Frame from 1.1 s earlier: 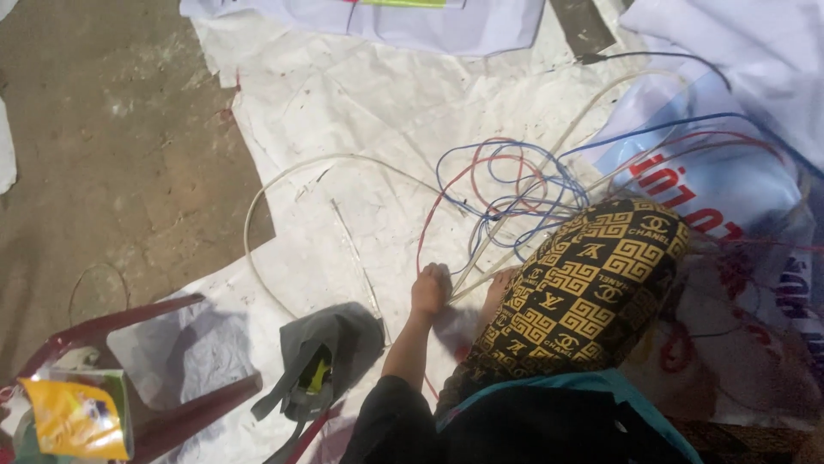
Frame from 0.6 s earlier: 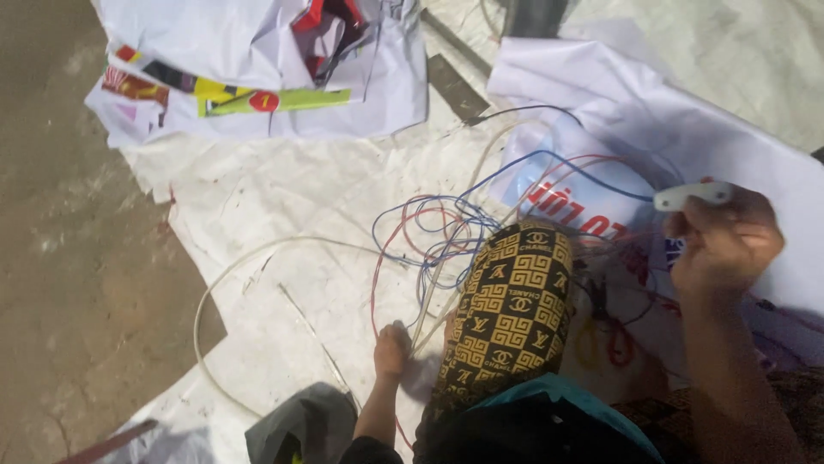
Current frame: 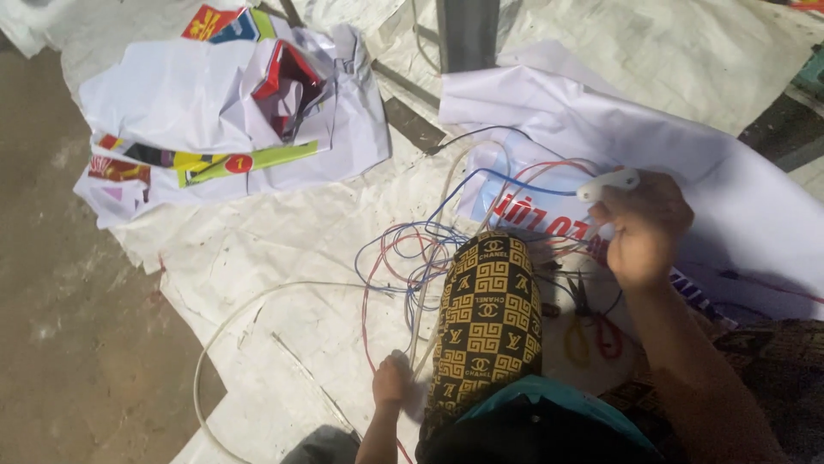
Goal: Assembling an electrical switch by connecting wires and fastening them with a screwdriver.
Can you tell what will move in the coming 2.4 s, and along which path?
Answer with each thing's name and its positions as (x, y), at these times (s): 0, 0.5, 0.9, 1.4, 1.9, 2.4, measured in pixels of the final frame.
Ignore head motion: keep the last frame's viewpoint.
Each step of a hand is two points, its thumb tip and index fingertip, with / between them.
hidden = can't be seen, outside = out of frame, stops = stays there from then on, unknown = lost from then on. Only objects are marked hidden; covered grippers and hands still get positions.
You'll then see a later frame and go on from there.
white switch with blue wire attached: (608, 186) (605, 186) (601, 181) (587, 184) (570, 188) (557, 189)
left hand: (407, 367)/(402, 365) (398, 364)/(398, 370) (401, 361)/(401, 368) (399, 361)/(402, 374) (384, 327)/(391, 328) (490, 232)/(491, 225)
right hand: (620, 198)/(626, 181) (613, 198)/(623, 179) (609, 194)/(615, 174) (591, 195)/(602, 170) (572, 198)/(581, 178) (560, 199)/(573, 175)

